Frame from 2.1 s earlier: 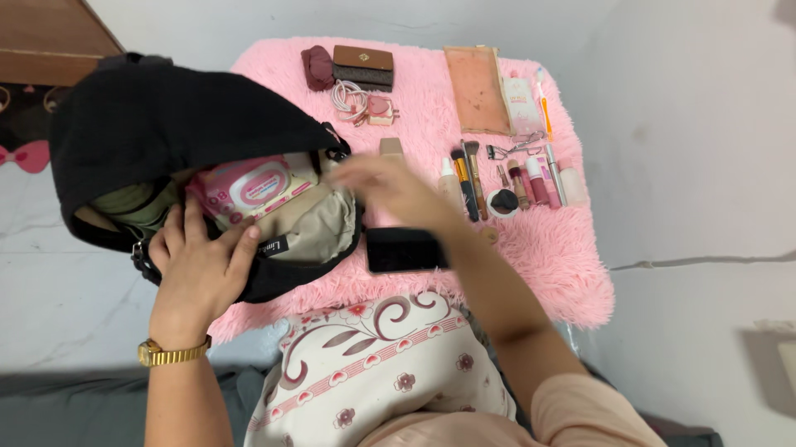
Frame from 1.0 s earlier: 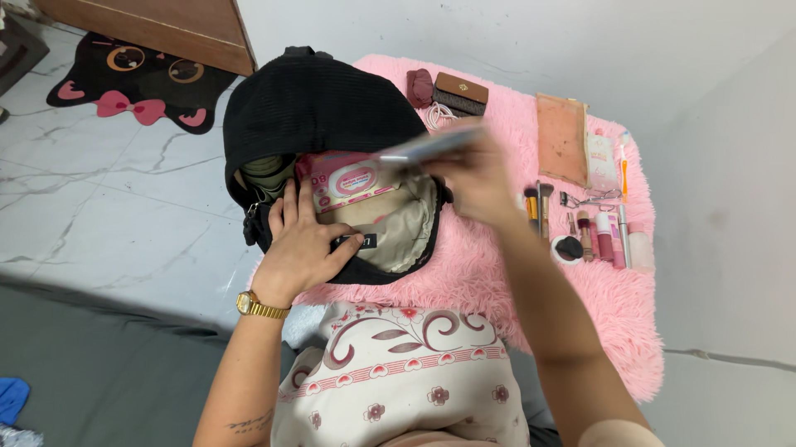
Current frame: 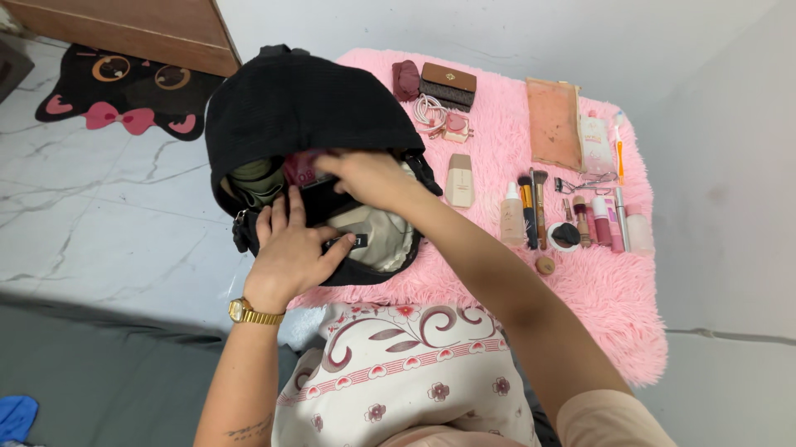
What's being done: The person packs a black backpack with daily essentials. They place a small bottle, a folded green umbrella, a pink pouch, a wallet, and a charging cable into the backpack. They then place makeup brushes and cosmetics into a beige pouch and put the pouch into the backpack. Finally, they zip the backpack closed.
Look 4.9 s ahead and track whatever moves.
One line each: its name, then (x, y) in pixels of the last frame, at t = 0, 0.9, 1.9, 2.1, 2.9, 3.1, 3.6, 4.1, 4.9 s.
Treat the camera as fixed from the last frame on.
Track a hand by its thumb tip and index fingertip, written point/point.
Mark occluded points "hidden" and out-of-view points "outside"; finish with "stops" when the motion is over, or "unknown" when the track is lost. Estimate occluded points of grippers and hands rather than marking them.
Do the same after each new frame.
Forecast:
black smartphone: (326, 199) (372, 185) (353, 189) stops
flat beige bottle: (460, 180) (490, 145) hidden hidden hidden hidden hidden hidden hidden
small spray bottle with white cap: (512, 214) (512, 214) (512, 214) (512, 214) (512, 214) (512, 202) (512, 169) (281, 208) (279, 199)
pink wet wipes pack: (306, 166) (332, 165) (351, 151) (358, 148) (356, 156) (334, 163) stops
left hand: (350, 242)/(337, 233) (362, 214)/(358, 183) (341, 184)/(366, 162) (340, 183)/(366, 160) (335, 199)/(340, 167) (285, 206)/(302, 184) (291, 237)/(275, 182) (284, 239)/(271, 186) (281, 194)/(282, 185)
right hand: (340, 190)/(321, 169) (468, 159)/(494, 109) (385, 123)/(396, 127) (395, 126)/(397, 127) (438, 226)/(442, 223) (494, 196)/(510, 186) (496, 168)/(537, 124) (284, 227)/(277, 193) (284, 212)/(275, 185)

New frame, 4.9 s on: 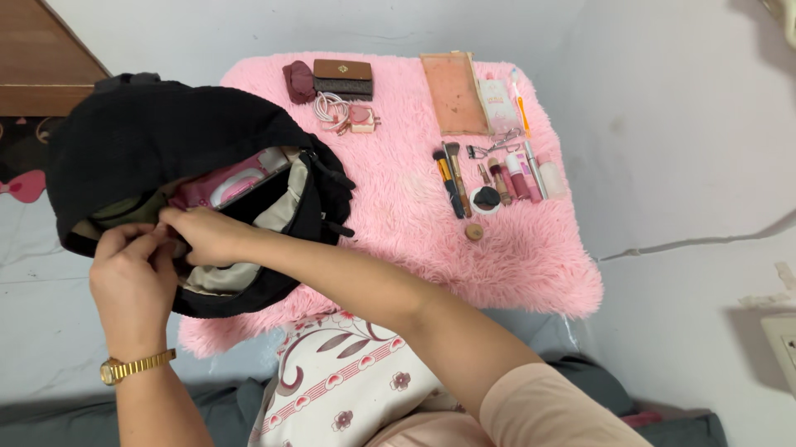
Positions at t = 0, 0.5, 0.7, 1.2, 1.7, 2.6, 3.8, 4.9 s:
black backpack: (199, 192) (193, 203) (191, 206) (192, 201) (200, 205) (217, 213) (209, 211) (206, 205)
small spray bottle with white cap: (174, 246) (161, 257) (160, 259) (159, 263) stops
brown wallet: (343, 78) (343, 78) (343, 78) (321, 78) (324, 86) (198, 126) hidden (226, 154)
pink charger with coiled cable: (346, 115) (346, 115) (346, 115) (346, 115) (346, 115) (346, 115) hidden (325, 128)
pink wet wipes pack: (230, 181) (230, 181) (230, 181) (227, 183) (237, 182) (254, 188) (256, 195) (256, 195)
left hand: (166, 242)/(164, 232) (159, 251)/(151, 237) (159, 254)/(147, 237) (204, 216)/(181, 198) (215, 201)/(202, 197) (215, 212)/(217, 187) (229, 216)/(232, 190) (230, 213)/(230, 190)
right hand: (186, 257)/(166, 233) (233, 252)/(226, 242) (320, 188)/(315, 187) (339, 74)/(338, 59) (326, 104)/(325, 60) (207, 144)/(206, 93) (227, 164)/(216, 161) (333, 150)/(325, 114)

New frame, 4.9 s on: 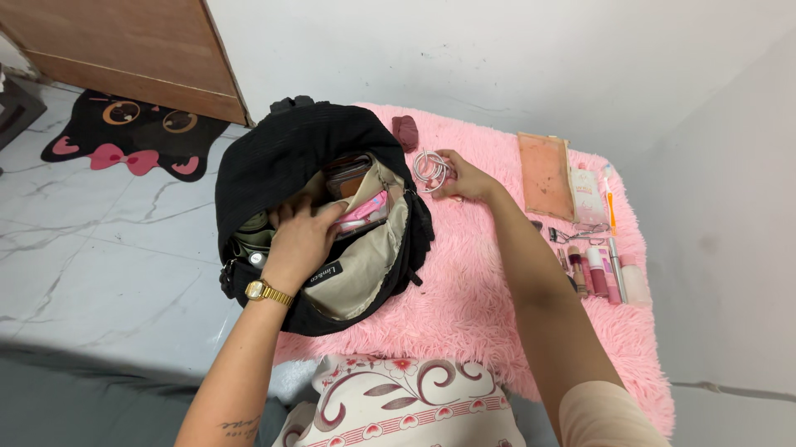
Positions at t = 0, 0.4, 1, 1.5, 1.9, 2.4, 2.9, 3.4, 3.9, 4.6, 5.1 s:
black backpack: (321, 214) (322, 213) (326, 214) (327, 213) (327, 207) (327, 205) (326, 202) (334, 186) (330, 201) (331, 214) (336, 217)
pink charger with coiled cable: (433, 171) (430, 176) (401, 135) (300, 179) (309, 191) (311, 175) (312, 187) stops
small maroon pouch: (404, 132) (404, 132) (404, 132) (404, 132) (404, 132) (404, 132) (404, 132) (408, 123) (444, 92) (291, 200) hidden
left hand: (337, 227)/(344, 206) (337, 227)/(345, 206) (333, 226)/(313, 214) (319, 224)/(318, 217) (318, 222)/(318, 216) (323, 222)/(310, 209) (297, 209)/(287, 199) (283, 189)/(284, 171) (266, 203)/(273, 187) (273, 231)/(272, 224) (281, 233)/(282, 224)
right hand: (434, 193)/(434, 159) (434, 199)/(434, 167) (400, 165)/(402, 132) (307, 198)/(296, 170) (317, 199)/(321, 185) (330, 185)/(329, 171) (393, 171)/(382, 177) (403, 132)/(414, 101) (430, 109)/(454, 78) (311, 206)/(299, 182) (296, 208)/(293, 202)

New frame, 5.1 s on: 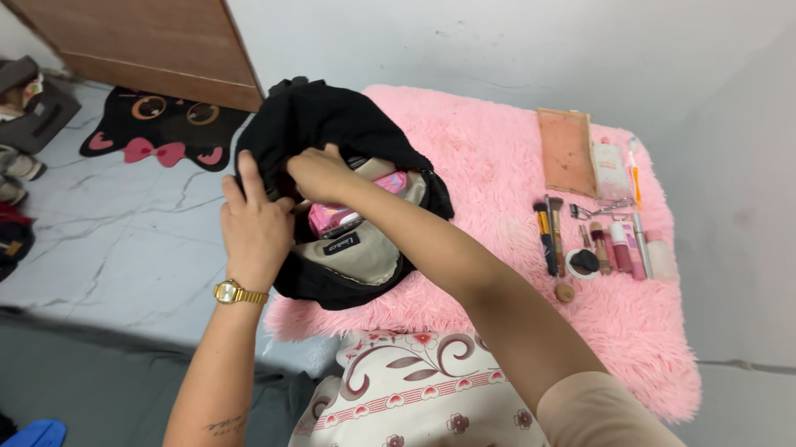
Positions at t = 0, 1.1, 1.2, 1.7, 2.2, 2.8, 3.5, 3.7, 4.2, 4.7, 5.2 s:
black backpack: (340, 196) (337, 189) (340, 188) (378, 165) (359, 158) stops
beige mesh zip pouch: (566, 151) (566, 151) (566, 151) (566, 151) (566, 151) (566, 151) (542, 113) (548, 126) (493, 284) (518, 296) (518, 285)
left hand: (287, 212)/(288, 203) (265, 209)/(262, 185) (266, 205)/(258, 181) (313, 161)/(310, 138) (339, 234)/(328, 188) (326, 200)/(322, 178) (513, 260)/(519, 246) (504, 244)/(498, 208) (506, 208)/(512, 185) (524, 217)/(525, 198) (563, 237)/(547, 204)
right hand: (303, 189)/(300, 184) (420, 161)/(415, 158) (431, 160)/(426, 157) (482, 166)/(476, 163) (469, 212)/(456, 180) (525, 248)/(538, 233) (567, 120)/(576, 113) (590, 157)/(597, 149) (511, 319)/(512, 303) (532, 233)/(536, 218) (567, 353)/(562, 355)

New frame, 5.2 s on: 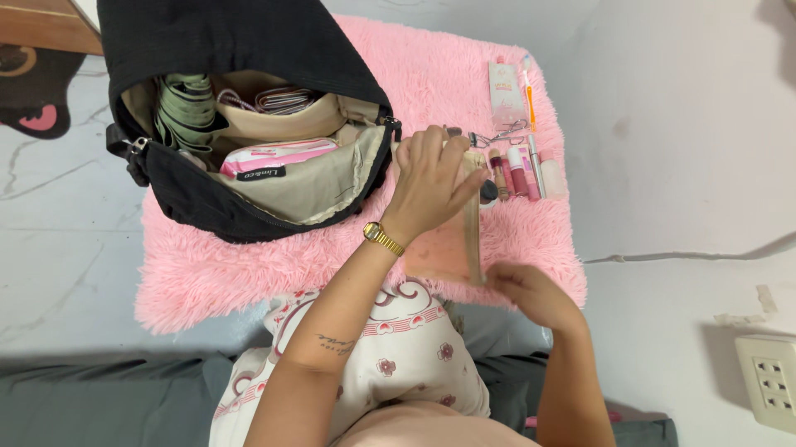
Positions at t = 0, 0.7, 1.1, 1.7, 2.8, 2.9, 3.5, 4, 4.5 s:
beige mesh zip pouch: (445, 230) (457, 200) (447, 193) (436, 176) (438, 199) (438, 195) (437, 194) (438, 197) (429, 204)
white and pink packet: (506, 93) (506, 93) (506, 93) (494, 80) hidden hidden hidden hidden hidden
orange and white toothbrush: (530, 97) (530, 97) (530, 97) (530, 97) (530, 97) (530, 97) (537, 76) (488, 216) hidden
left hand: (483, 175)/(466, 143) (488, 177)/(484, 131) (427, 172)/(419, 118) (425, 160)/(403, 115) (439, 176)/(411, 130) (439, 173)/(411, 130) (439, 172)/(409, 139) (429, 170)/(408, 136) (419, 168)/(414, 145)
right hand: (491, 282)/(487, 285) (468, 218)/(462, 212) (467, 169)/(464, 173) (489, 89)/(516, 74) (440, 195)/(439, 184) (463, 176)/(462, 178) (533, 82)/(539, 82) (492, 233)/(497, 229) (427, 179)/(432, 175)

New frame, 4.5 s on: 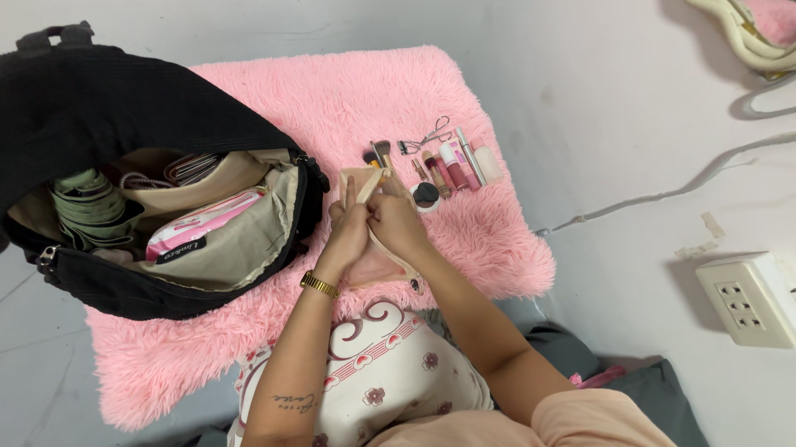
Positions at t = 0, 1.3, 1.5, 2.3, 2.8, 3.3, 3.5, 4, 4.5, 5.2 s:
brown-handled makeup brush: (386, 156) (400, 189) (373, 224) hidden hidden hidden hidden hidden hidden hidden
black and gold makeup brush: (372, 161) (372, 161) (372, 161) (372, 161) (389, 175) (389, 207) (418, 189) (376, 242) (359, 244) hidden
left hand: (358, 204)/(351, 182) (355, 202)/(337, 181) (358, 202)/(337, 180) (368, 203)/(337, 185) (364, 201)/(336, 184) (367, 202)/(342, 183) (378, 204)/(345, 187) (361, 200)/(356, 189) (367, 237)/(371, 201) (401, 229)/(399, 204)
right hand: (367, 214)/(370, 208) (406, 188)/(410, 178) (377, 225)/(382, 211) (399, 168)/(403, 167) (386, 163)/(397, 162) (386, 196)/(402, 158) (414, 179)/(431, 142) (386, 223)/(383, 196) (409, 186)/(405, 184) (451, 93)/(457, 86)

